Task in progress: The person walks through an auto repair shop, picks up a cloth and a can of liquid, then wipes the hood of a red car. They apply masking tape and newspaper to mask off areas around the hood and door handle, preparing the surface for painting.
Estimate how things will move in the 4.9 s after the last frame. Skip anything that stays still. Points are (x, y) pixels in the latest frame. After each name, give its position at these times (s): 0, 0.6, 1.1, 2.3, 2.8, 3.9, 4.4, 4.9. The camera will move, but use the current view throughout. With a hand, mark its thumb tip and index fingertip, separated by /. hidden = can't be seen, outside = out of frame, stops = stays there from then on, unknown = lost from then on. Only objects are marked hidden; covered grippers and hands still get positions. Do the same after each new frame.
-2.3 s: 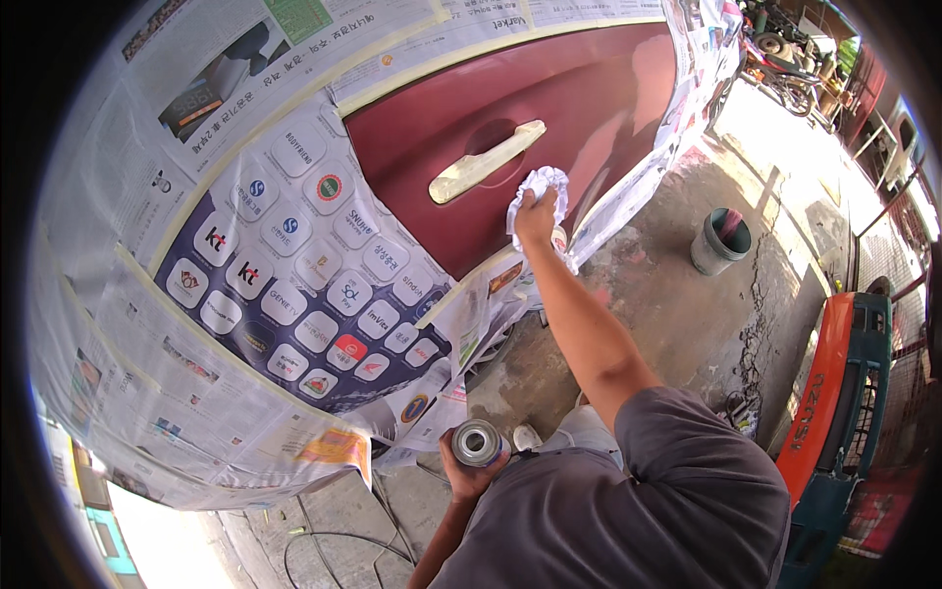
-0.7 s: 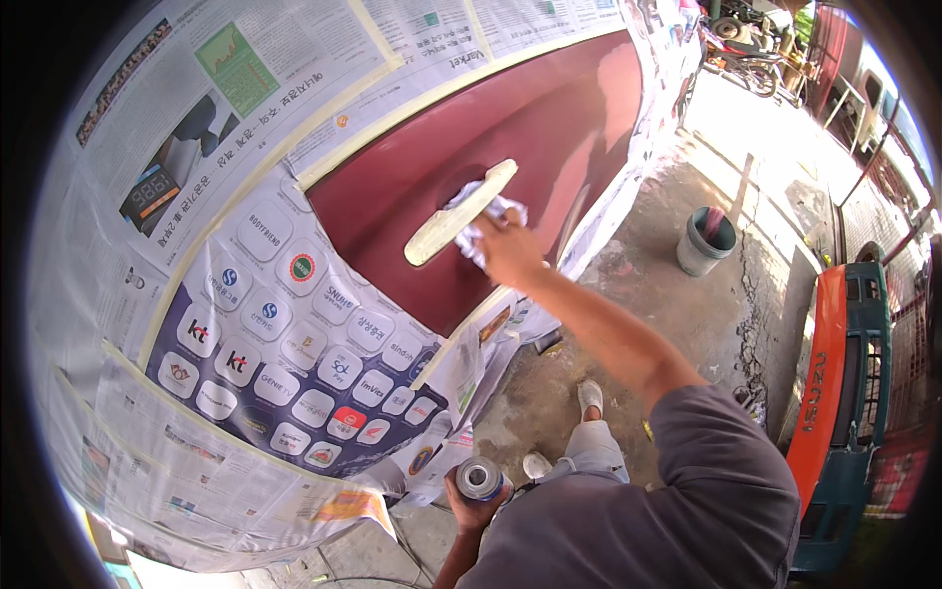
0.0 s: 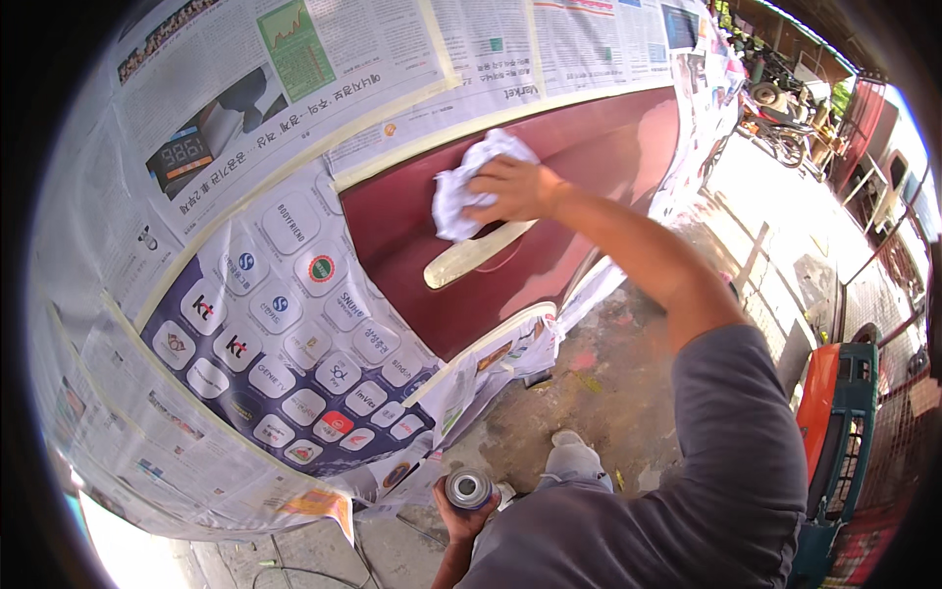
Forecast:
white cloth: (478, 181) (463, 191) (523, 161) (565, 153) (710, 293) (759, 405) (659, 554) (656, 559)
blue and white metal can: (469, 489) (523, 431) (535, 432) (567, 388) (699, 266) (815, 408) (717, 548) (671, 558)
left hand: (497, 498)/(455, 479) (553, 433)/(501, 422) (560, 431)/(507, 428) (584, 408)/(559, 369) (707, 284)/(682, 238) (824, 407)/(828, 416) (712, 538)/(727, 554) (665, 552)/(677, 564)
right hand: (488, 211)/(469, 216) (477, 229)/(456, 239) (524, 202)/(515, 181) (543, 160)/(555, 143) (729, 281)/(712, 273) (773, 426)/(780, 412) (671, 569)/(660, 562) (670, 558)/(648, 568)

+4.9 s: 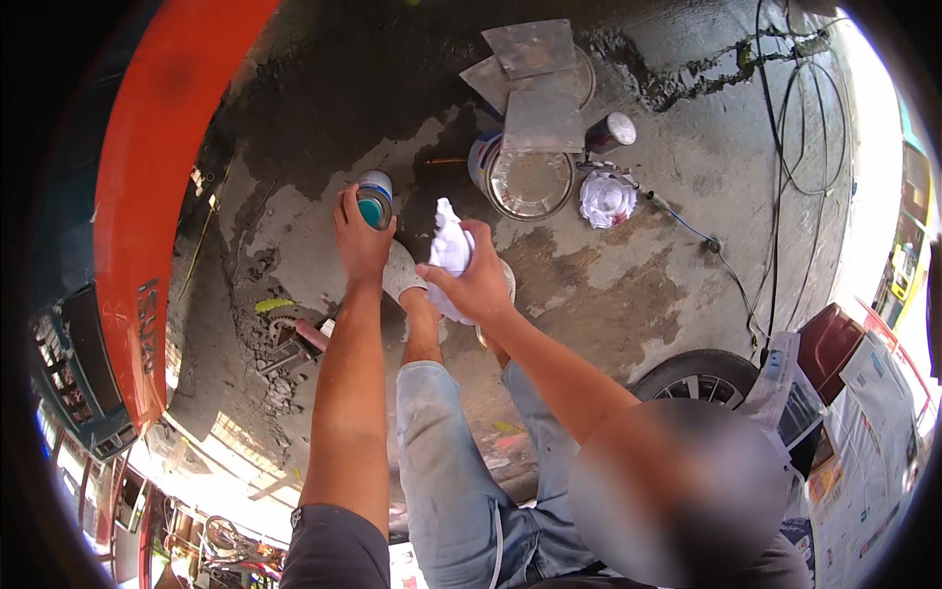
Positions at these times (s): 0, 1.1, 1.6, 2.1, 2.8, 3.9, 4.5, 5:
white cloth: (450, 258) (356, 197) stops
gray metal putty spreader: (542, 122) (542, 128) (533, 134) (568, 520) outside outside outside outside
left hand: (391, 220)/(355, 184) (362, 231)/(348, 214) (392, 247)/(375, 229) (598, 472)/(580, 475) (575, 568)/(567, 553) outside/(591, 578) outside/(576, 586) outside/(585, 581)
right hand: (418, 272)/(464, 225) (536, 131)/(584, 106) (561, 131)/(583, 133) (574, 534)/(564, 504) outside outside outside outside

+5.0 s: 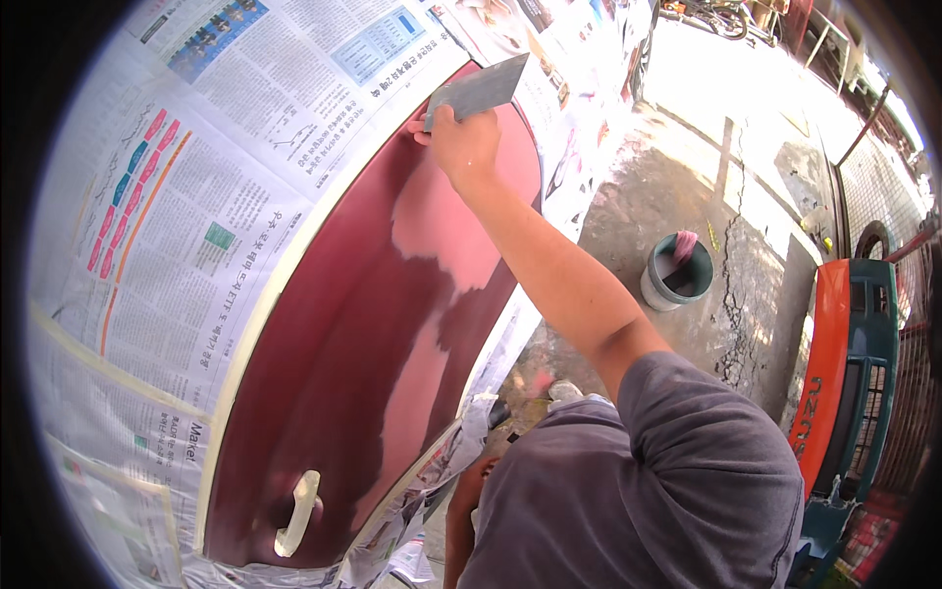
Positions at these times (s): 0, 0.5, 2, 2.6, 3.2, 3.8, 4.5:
gray metal putty spreader: (478, 93) (408, 175) (244, 488) (229, 561) (266, 584) outside (628, 576)
left hand: (501, 472)/(498, 456) (476, 506)/(474, 489) (425, 587)/(427, 575) outside/(420, 584) outside/(415, 585) (291, 521)/(258, 506) (337, 570)/(313, 559)
right hand: (445, 108)/(436, 105) (372, 196)/(365, 192) (229, 491)/(227, 474) (212, 560)/(213, 558) outside (580, 581)/(582, 577) (606, 572)/(613, 574)

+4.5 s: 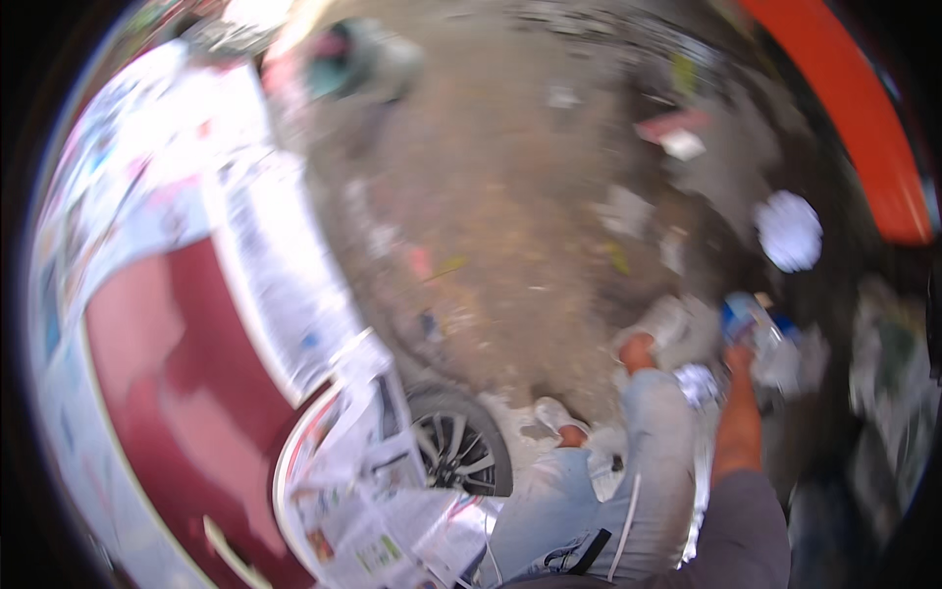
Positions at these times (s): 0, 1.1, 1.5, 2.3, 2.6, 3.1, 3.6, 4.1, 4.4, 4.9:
left hand: outside (372, 570)/(379, 562) (366, 520)/(375, 506) (408, 343)/(416, 347) (293, 148)/(298, 146) (267, 9)/(273, 13) (276, 52)/(281, 58) (241, 57)/(245, 63) (226, 38)/(230, 44) (162, 31)/(161, 35)
right hand: (728, 350)/(740, 343) (549, 425)/(554, 401) (574, 399)/(582, 394) (347, 18)/(374, 18) outside outside outside unknown

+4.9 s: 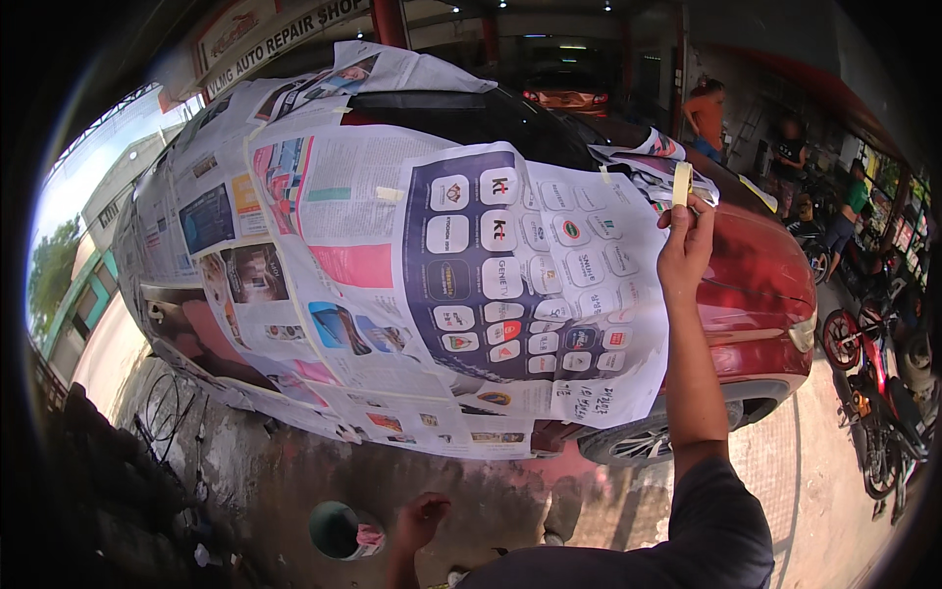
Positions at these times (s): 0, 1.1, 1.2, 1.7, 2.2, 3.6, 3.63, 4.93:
masking tape roll: (681, 186) (442, 436) (475, 422) (579, 312) (518, 133) (678, 216) (680, 219) (617, 190)
newspaper sheet with light blue ad: (395, 74) (395, 74) (395, 74) (395, 74) (395, 74) (392, 76) (395, 77) (454, 77)
left hand: (447, 509)/(447, 502) (395, 449)/(398, 444) (430, 436)/(433, 433) (538, 337)/(504, 336) (427, 175)/(421, 165) (350, 55)/(343, 68) (351, 57)/(344, 69) (423, 140)/(424, 123)
right hand: (670, 208)/(676, 197) (449, 483)/(414, 458) (482, 472)/(450, 446) (554, 342)/(546, 327) (455, 176)/(473, 143) (628, 213)/(635, 213) (630, 214)/(637, 214) (599, 176)/(603, 180)

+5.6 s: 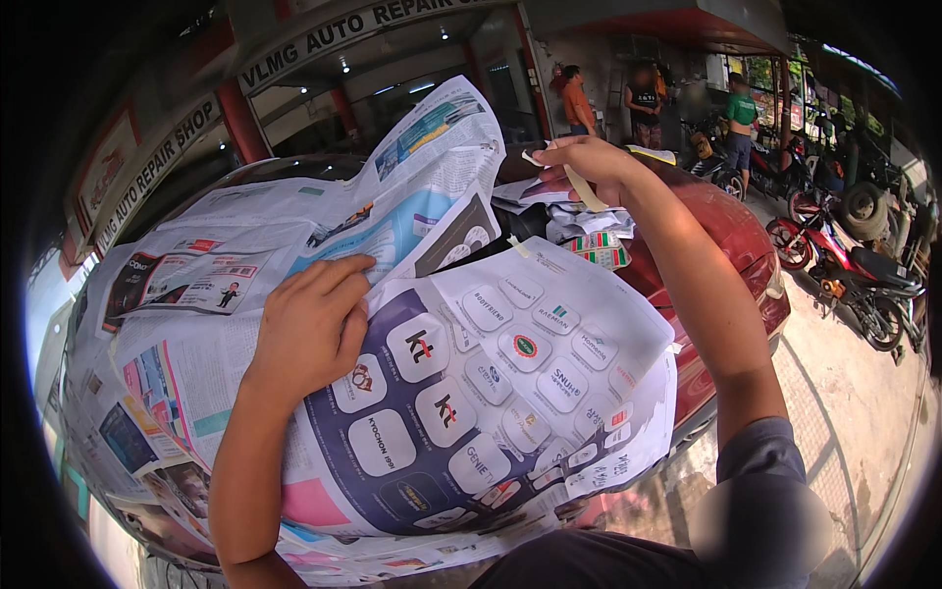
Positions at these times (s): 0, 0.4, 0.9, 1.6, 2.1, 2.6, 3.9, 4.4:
masking tape roll: (584, 188) (552, 230) (595, 228) (600, 265) (592, 259) (585, 254) hidden (378, 254)
newspaper sheet with light blue ad: (395, 209) (404, 208) (393, 221) (404, 252) (419, 271) (414, 280) (336, 251) (321, 235)
left hand: (358, 308)/(357, 298) (371, 331)/(367, 327) (402, 298)/(388, 256) (418, 349)/(431, 335) (452, 374)/(455, 347) (465, 373)/(459, 328) (327, 211)/(302, 218) (142, 255)/(131, 275)
right hand: (530, 157)/(540, 168) (517, 193)/(512, 208) (560, 191)/(558, 193) (561, 240)/(560, 247) (562, 282)/(553, 282) (561, 300)/(562, 272) (349, 235)/(347, 237) (342, 314)/(339, 268)

